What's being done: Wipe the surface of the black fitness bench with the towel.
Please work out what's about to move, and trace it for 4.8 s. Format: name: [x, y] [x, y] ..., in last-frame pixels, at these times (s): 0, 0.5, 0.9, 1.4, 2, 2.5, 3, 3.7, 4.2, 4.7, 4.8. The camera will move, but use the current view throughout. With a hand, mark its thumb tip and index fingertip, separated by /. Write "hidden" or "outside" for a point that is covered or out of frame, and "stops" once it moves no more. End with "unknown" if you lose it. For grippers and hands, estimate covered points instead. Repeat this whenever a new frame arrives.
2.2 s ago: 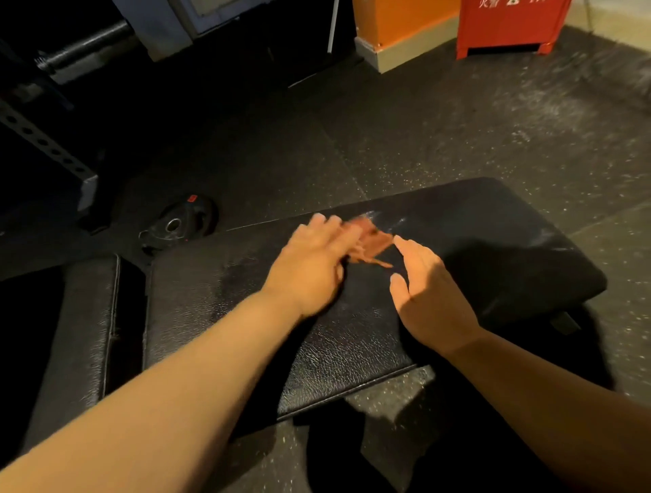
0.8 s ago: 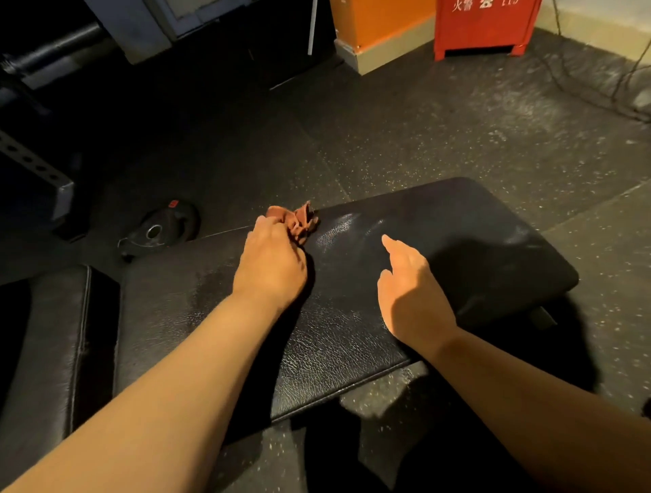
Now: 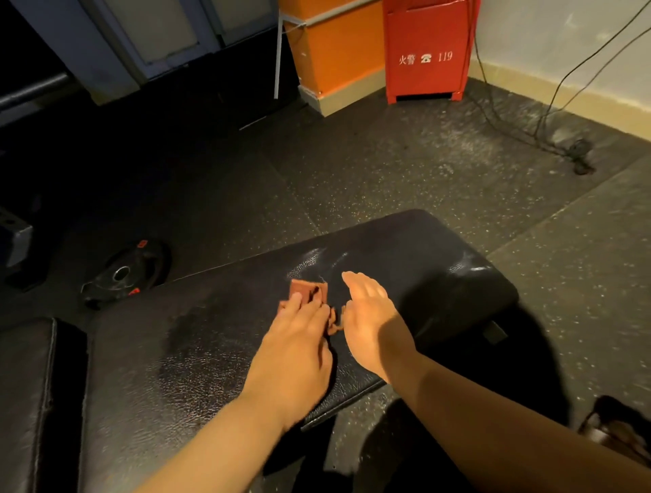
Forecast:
orange-brown towel: [309, 299] [285, 303] [259, 309] [245, 322] [188, 285] [174, 290] [247, 274] [276, 330] [287, 354] [272, 353] [223, 342]
left hand: [322, 334]/[329, 296] [300, 349]/[304, 311] [271, 349]/[270, 305] [254, 362]/[261, 323] [195, 312]/[200, 303] [189, 315]/[191, 305] [260, 307]/[265, 292] [279, 381]/[276, 338] [287, 415]/[282, 356] [261, 394]/[256, 342] [235, 381]/[213, 338]
right hand: [356, 303]/[349, 268] [317, 322]/[304, 288] [319, 320]/[307, 294] [321, 324]/[309, 301] [323, 324]/[309, 303] [320, 325]/[311, 301] [322, 329]/[314, 309] [328, 325]/[323, 307] [332, 324]/[316, 302] [330, 329]/[317, 308] [330, 331]/[318, 307]

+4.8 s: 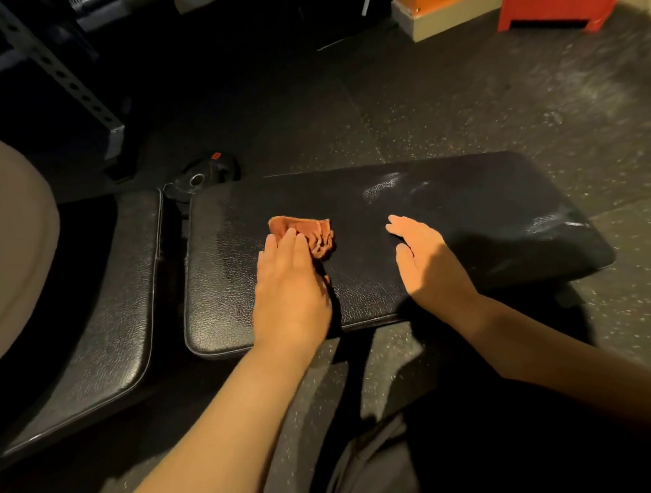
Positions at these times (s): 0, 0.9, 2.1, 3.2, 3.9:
orange-brown towel: [304, 236] [348, 253] [379, 194] [384, 199] [384, 208]
left hand: [311, 272]/[295, 231] [313, 236]/[318, 210] [341, 209]/[339, 193] stops
right hand: [401, 251]/[392, 228] [337, 256]/[321, 239] [384, 213]/[369, 203] [392, 199]/[369, 179] [385, 227]/[365, 197]

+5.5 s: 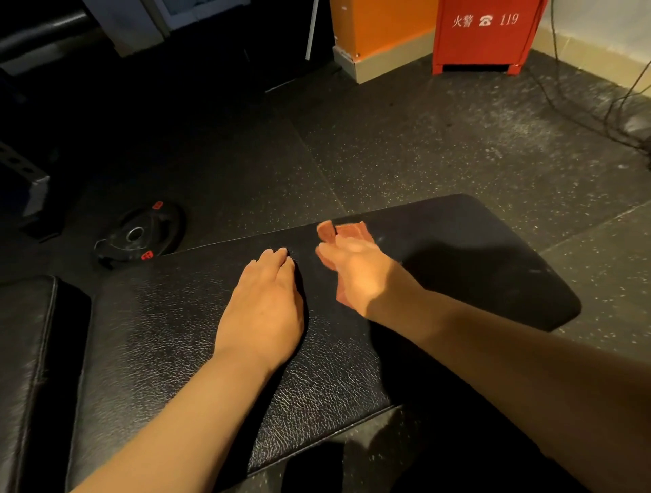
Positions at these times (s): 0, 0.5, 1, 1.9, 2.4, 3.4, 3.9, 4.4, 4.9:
orange-brown towel: [346, 251] [335, 241] [352, 237] [348, 260] [319, 241] hidden hidden [448, 311] [442, 307]
left hand: [290, 285]/[288, 254] [290, 283]/[289, 249] [291, 277]/[292, 244] [288, 283]/[288, 252] [251, 301]/[253, 268] [249, 304]/[251, 271] [324, 353]/[312, 301] [323, 353]/[330, 299] [347, 352]/[345, 303]
right hand: [329, 273]/[323, 258] [342, 258]/[321, 223] [348, 257]/[329, 225] [346, 272]/[336, 255] [330, 256]/[295, 236] unknown

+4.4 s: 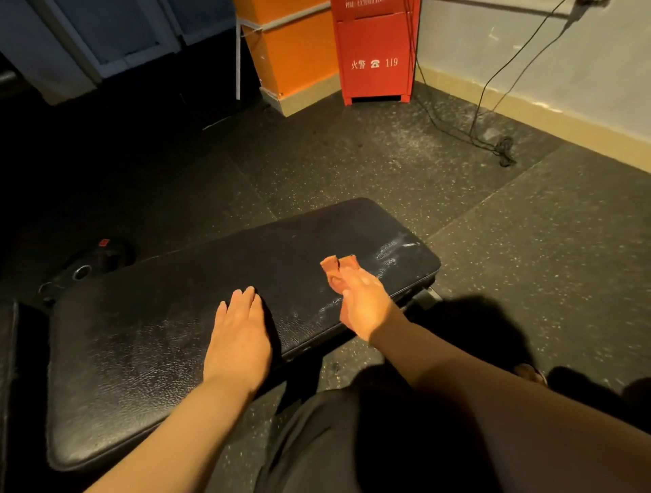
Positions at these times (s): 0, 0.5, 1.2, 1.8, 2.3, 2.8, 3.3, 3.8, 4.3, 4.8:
orange-brown towel: [343, 280] [336, 276] [307, 272] [270, 279] [253, 248] [282, 230] [316, 244] [313, 243] [283, 230] [324, 237]
left hand: [247, 320]/[250, 281] [266, 317]/[263, 283] [264, 308]/[255, 279] [261, 291]/[271, 278] [257, 252]/[249, 248] [291, 237]/[292, 231] [315, 247]/[323, 237] [311, 246]/[317, 233] [294, 242]/[290, 227] [329, 246]/[338, 232]
right hand: [347, 296]/[329, 269] [332, 284]/[315, 273] [312, 280]/[292, 267] [271, 290]/[251, 286] [330, 268]/[321, 250] [339, 268]/[326, 249] [335, 267]/[328, 247] [334, 263]/[329, 248] [338, 262]/[333, 245] [343, 255]/[338, 235]

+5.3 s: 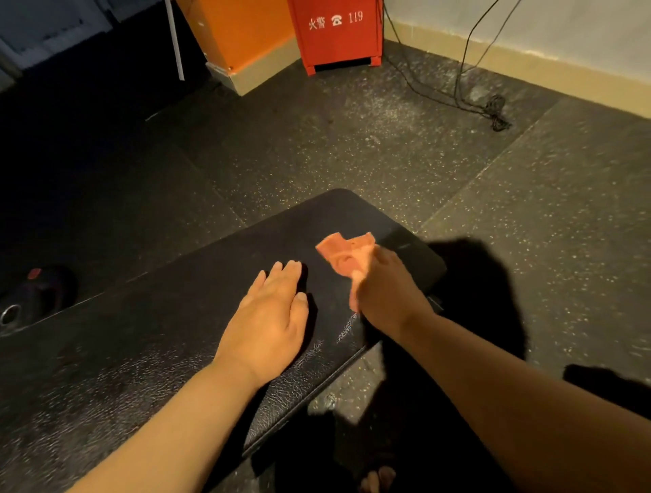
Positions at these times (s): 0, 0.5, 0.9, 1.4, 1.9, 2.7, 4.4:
orange-brown towel: [347, 255] [373, 247] [380, 239] [363, 251] [347, 258] [368, 251] [352, 277]
left hand: [297, 291]/[297, 259] [304, 294]/[307, 266] [305, 280]/[312, 259] [330, 279]/[331, 248] [327, 279]/[332, 247] [329, 281]/[330, 250] [291, 324]/[321, 286]
right hand: [357, 282]/[350, 263] [382, 266]/[373, 258] [388, 262]/[379, 251] [367, 275]/[355, 248] [361, 288]/[349, 264] [372, 284]/[360, 273] [372, 298]/[342, 267]

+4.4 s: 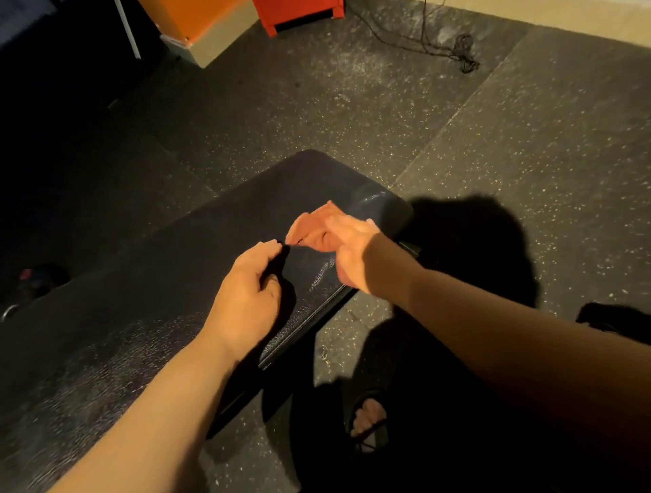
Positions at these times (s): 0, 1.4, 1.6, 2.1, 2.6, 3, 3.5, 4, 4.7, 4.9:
orange-brown towel: [320, 232] [308, 230] [301, 217] [358, 213] [363, 222] [347, 240] [323, 239] [303, 225] [379, 188] [353, 217]
left hand: [265, 281]/[289, 242] [306, 254]/[297, 225] [293, 242]/[292, 229] [354, 252]/[371, 215] [358, 227]/[362, 207] [329, 228]/[326, 238] [284, 253]/[298, 234] [301, 240]/[314, 219] [316, 230]/[319, 208] [318, 228]/[322, 201]
right hand: [342, 249]/[309, 223] [352, 250]/[350, 220] [365, 242]/[363, 215] [376, 231]/[379, 202] [382, 229]/[372, 217] [362, 207]/[357, 212] [308, 255]/[306, 228] [298, 242]/[296, 216] [386, 200]/[379, 189] [359, 217]/[344, 209]

